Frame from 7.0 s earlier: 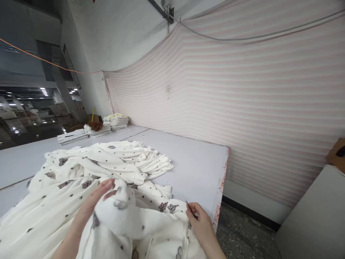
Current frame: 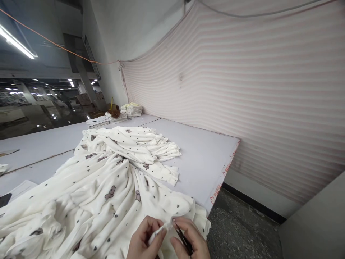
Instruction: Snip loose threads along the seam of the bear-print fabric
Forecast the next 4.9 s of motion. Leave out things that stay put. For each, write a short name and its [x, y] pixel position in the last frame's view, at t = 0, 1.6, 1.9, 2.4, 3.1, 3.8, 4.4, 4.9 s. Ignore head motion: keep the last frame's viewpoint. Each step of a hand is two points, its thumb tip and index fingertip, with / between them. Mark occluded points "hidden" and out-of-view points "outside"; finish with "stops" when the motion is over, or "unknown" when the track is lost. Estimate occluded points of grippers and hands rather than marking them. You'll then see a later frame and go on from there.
black thread snips: [183, 239] [197, 215] [188, 205] [190, 211] [175, 219] [159, 213] [160, 217] [185, 211]
white bear-print fabric: [148, 223] [143, 221] [147, 219] [154, 220] [148, 219] [134, 218] [131, 218] [129, 224]
left hand: [164, 228]/[159, 234] [124, 194]/[125, 195] [142, 191]/[140, 190] [155, 197]/[156, 203] [151, 222]/[154, 222] [148, 213]/[144, 223] [147, 212]/[153, 213] [117, 185]/[116, 187]
right hand: [170, 234]/[170, 225] [184, 211]/[184, 208] [186, 203]/[185, 207] [179, 208]/[180, 202] [167, 212]/[165, 216] [152, 207]/[154, 213] [151, 215]/[150, 213] [173, 209]/[174, 207]

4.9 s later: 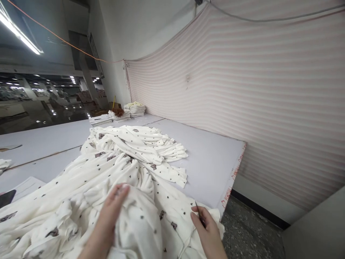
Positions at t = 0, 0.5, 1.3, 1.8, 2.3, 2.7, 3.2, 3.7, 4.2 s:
black thread snips: [201, 215] [197, 210] [167, 241] outside [166, 258] [149, 254] [152, 252] [158, 256] outside
white bear-print fabric: [146, 227] [144, 236] [116, 252] outside outside outside [93, 253] [93, 255] outside
right hand: [189, 212]/[188, 211] [192, 206]/[191, 210] [157, 238]/[154, 244] outside [153, 249]/[151, 256] [145, 251]/[138, 244] [144, 255]/[143, 242] [143, 258]/outside outside

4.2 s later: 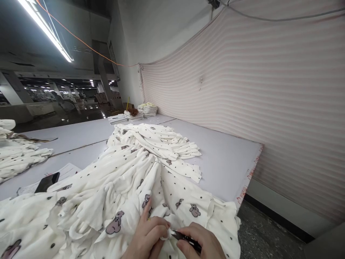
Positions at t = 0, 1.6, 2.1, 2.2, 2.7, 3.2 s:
black thread snips: [186, 240] [180, 195] [174, 185] [202, 184] [197, 204] [226, 211]
white bear-print fabric: [135, 223] [129, 225] [125, 232] [106, 231] [146, 221] [180, 213]
left hand: [160, 231]/[165, 240] [107, 163]/[107, 162] [115, 198]/[119, 195] [84, 198]/[84, 198] [119, 209]/[132, 198] [161, 202]/[167, 199]
right hand: [180, 242]/[174, 236] [177, 190]/[177, 190] [168, 174]/[165, 174] [191, 181]/[188, 183] [193, 197]/[187, 199] [220, 207]/[215, 200]

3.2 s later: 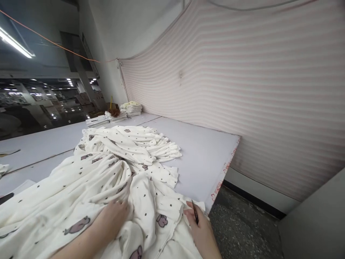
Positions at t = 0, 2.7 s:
black thread snips: [195, 212] [166, 225]
white bear-print fabric: [146, 223] [126, 223]
left hand: [124, 214]/[134, 209] [146, 226]/[147, 229]
right hand: [189, 209]/[186, 201] [157, 222]/[159, 227]

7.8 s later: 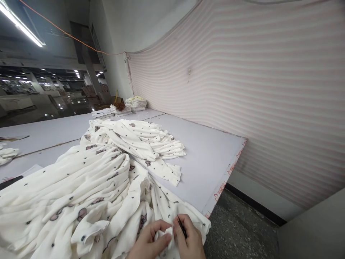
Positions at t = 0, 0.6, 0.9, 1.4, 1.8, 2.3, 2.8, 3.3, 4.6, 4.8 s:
black thread snips: [182, 227] [181, 235] [184, 234] [182, 235] [213, 230] [217, 230] [202, 225] [195, 238] [187, 238] [185, 238]
white bear-print fabric: [146, 219] [144, 220] [144, 219] [145, 221] [148, 226] [155, 222] [157, 220] [144, 213] [140, 215] [140, 214]
left hand: [170, 232]/[169, 228] [169, 229]/[168, 232] [170, 230]/[169, 231] [174, 227]/[173, 230] [129, 181]/[131, 186] [182, 226]/[187, 227] [168, 212]/[169, 214] [167, 222]/[172, 226] [166, 226]/[171, 228] [167, 228]/[171, 231]
right hand: [175, 220]/[174, 226] [172, 237]/[168, 229] [174, 236]/[170, 235] [176, 236]/[172, 222] [203, 224]/[203, 221] [212, 228]/[209, 216] [198, 223]/[193, 222] [190, 239]/[185, 225] [182, 239]/[176, 229] [180, 238]/[173, 229]

